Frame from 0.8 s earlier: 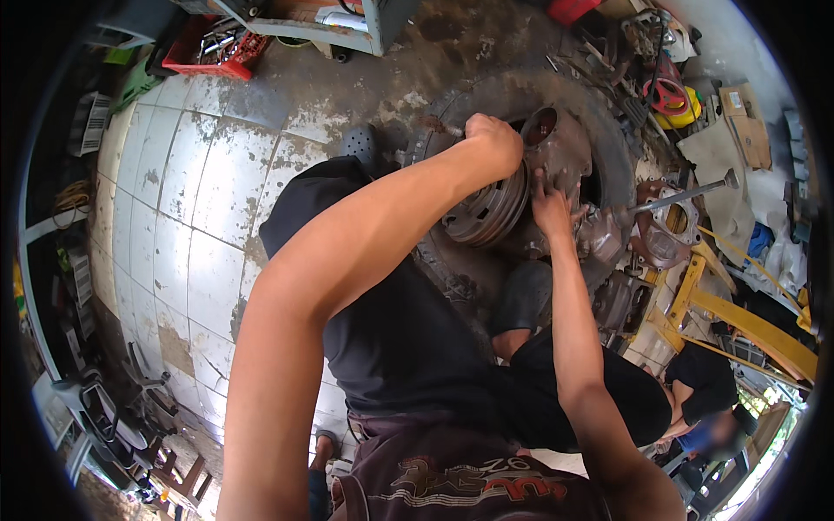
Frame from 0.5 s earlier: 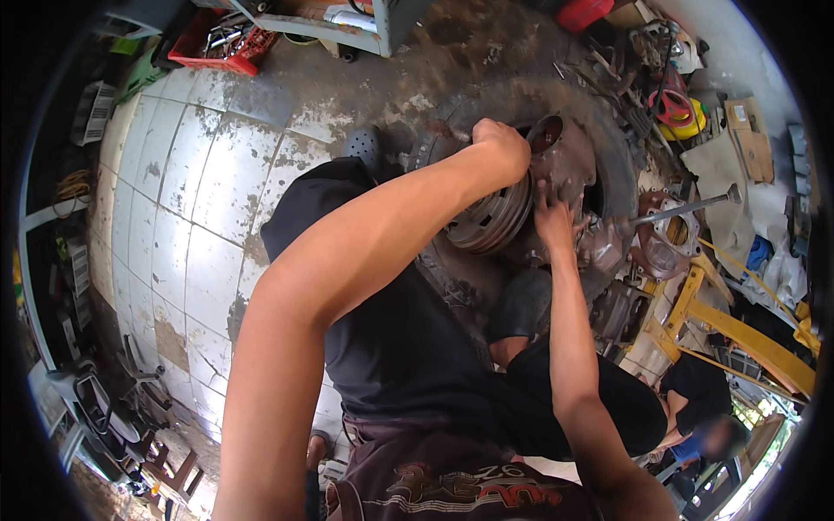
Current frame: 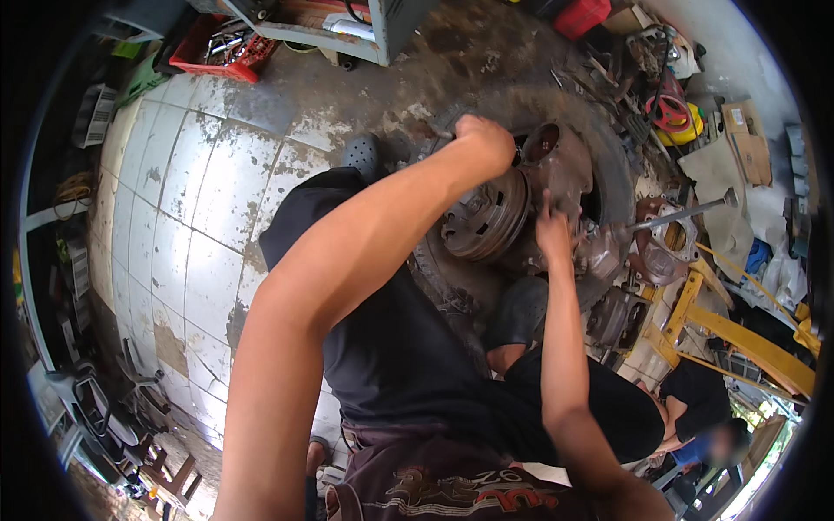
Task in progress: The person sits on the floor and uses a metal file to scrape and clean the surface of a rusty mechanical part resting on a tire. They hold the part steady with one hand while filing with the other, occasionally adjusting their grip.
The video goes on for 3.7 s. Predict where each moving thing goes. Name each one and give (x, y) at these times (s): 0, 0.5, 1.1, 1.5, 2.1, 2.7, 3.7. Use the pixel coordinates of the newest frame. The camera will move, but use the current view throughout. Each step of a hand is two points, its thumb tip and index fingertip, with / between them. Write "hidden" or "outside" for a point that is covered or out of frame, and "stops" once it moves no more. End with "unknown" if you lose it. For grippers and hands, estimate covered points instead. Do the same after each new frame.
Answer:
small rusty-headed hammer: (440, 133) (431, 139) (421, 141) (431, 136) (428, 140) (444, 136) (442, 136)
right hand: (536, 194)/(540, 197) (538, 199)/(541, 205) (538, 201)/(544, 212) (538, 192)/(547, 204) (516, 208)/(537, 197) (516, 225)/(538, 203) (571, 200)/(563, 199)

